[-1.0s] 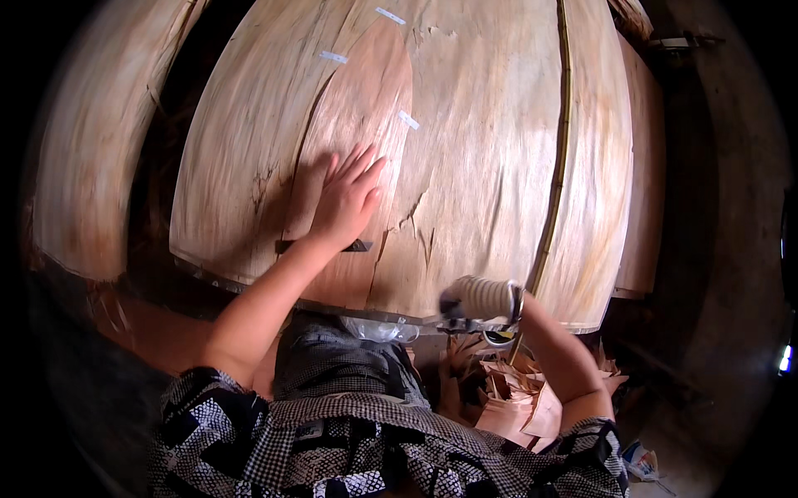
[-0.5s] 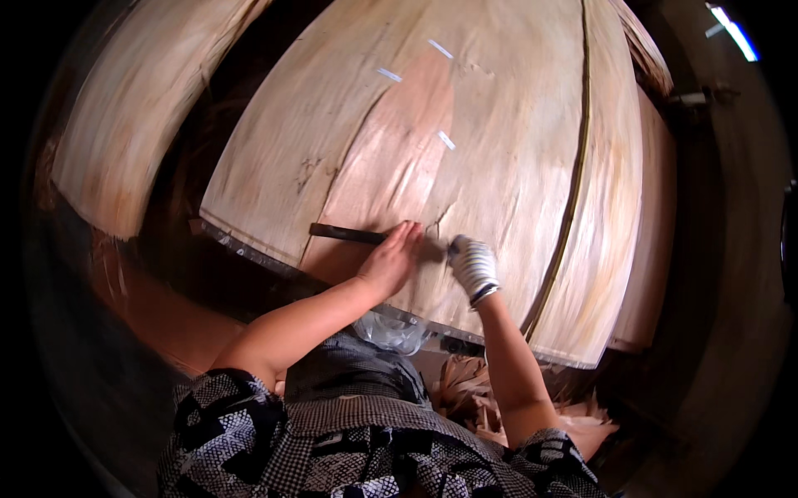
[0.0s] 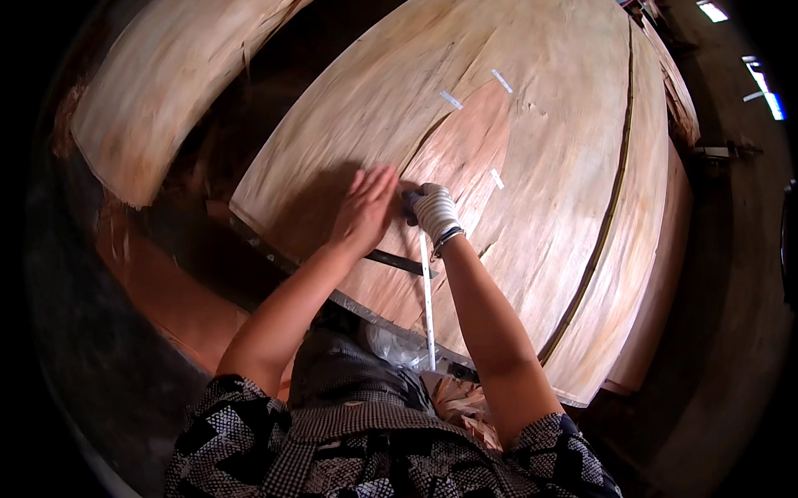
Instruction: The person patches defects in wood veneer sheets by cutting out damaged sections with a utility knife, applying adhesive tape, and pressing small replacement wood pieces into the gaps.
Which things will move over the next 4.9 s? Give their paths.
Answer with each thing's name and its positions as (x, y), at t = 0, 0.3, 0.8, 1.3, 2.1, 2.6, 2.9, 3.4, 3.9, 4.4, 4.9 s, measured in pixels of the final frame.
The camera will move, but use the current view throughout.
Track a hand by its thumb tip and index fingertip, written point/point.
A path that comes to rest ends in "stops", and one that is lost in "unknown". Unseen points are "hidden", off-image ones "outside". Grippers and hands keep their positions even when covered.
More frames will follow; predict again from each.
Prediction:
dark flat utility knife: (394, 261) (394, 261) (394, 261) (394, 261) (394, 261) (394, 261) (394, 261) (394, 261) (394, 261) (445, 264) hidden
long bamboo pole: (618, 181) (618, 181) (618, 181) (618, 181) (618, 181) (618, 181) (618, 181) (618, 181) (618, 181) (618, 181) (601, 249)
long white adhesive tape strip: (426, 293) (439, 301) (431, 351) hidden hidden hidden hidden hidden hidden hidden hidden
left hand: (380, 207)/(390, 177) (391, 203)/(395, 184) (339, 289)/(341, 263) (413, 337)/(428, 311) (463, 253)/(472, 242) (361, 217)/(365, 187) (398, 177)/(410, 154) (517, 114)/(528, 104) (447, 121)/(462, 104) (341, 229)/(337, 194) (404, 266)/(402, 229)
right hand: (405, 194)/(408, 201) (429, 219)/(432, 218) (385, 299)/(391, 296) (430, 326)/(437, 317) (495, 249)/(491, 248) (374, 194)/(383, 193) (513, 151)/(509, 149) (525, 120)/(527, 132) (445, 236)/(446, 235) (445, 283)/(444, 267) (521, 379)/(532, 380)

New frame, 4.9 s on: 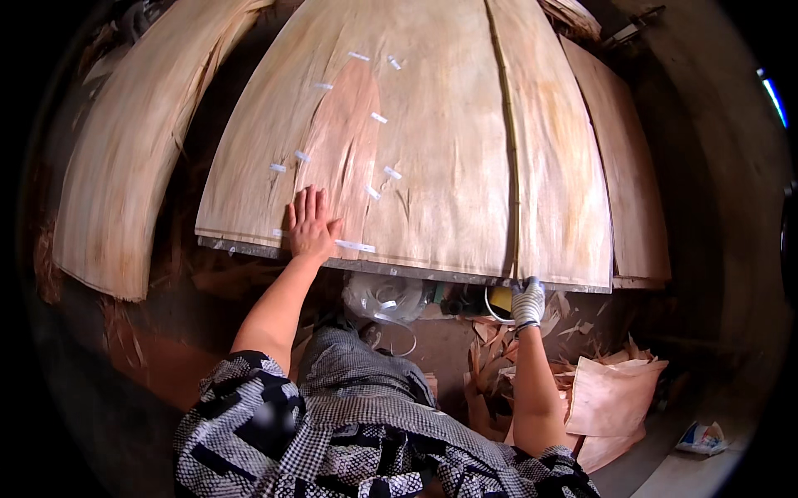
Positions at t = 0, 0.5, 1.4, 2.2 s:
long bamboo pole: (510, 131) (478, 125) (205, 279) (367, 249)
large patched veneer sheet: (405, 106) (405, 106) (421, 89) (425, 95)
left hand: (340, 220)/(323, 189) (377, 248)/(365, 212) (231, 218)/(227, 211) (185, 197)/(206, 183)
right hand: (515, 286)/(528, 283) (458, 333)/(457, 319) (340, 420)/(347, 408) (378, 409)/(380, 416)

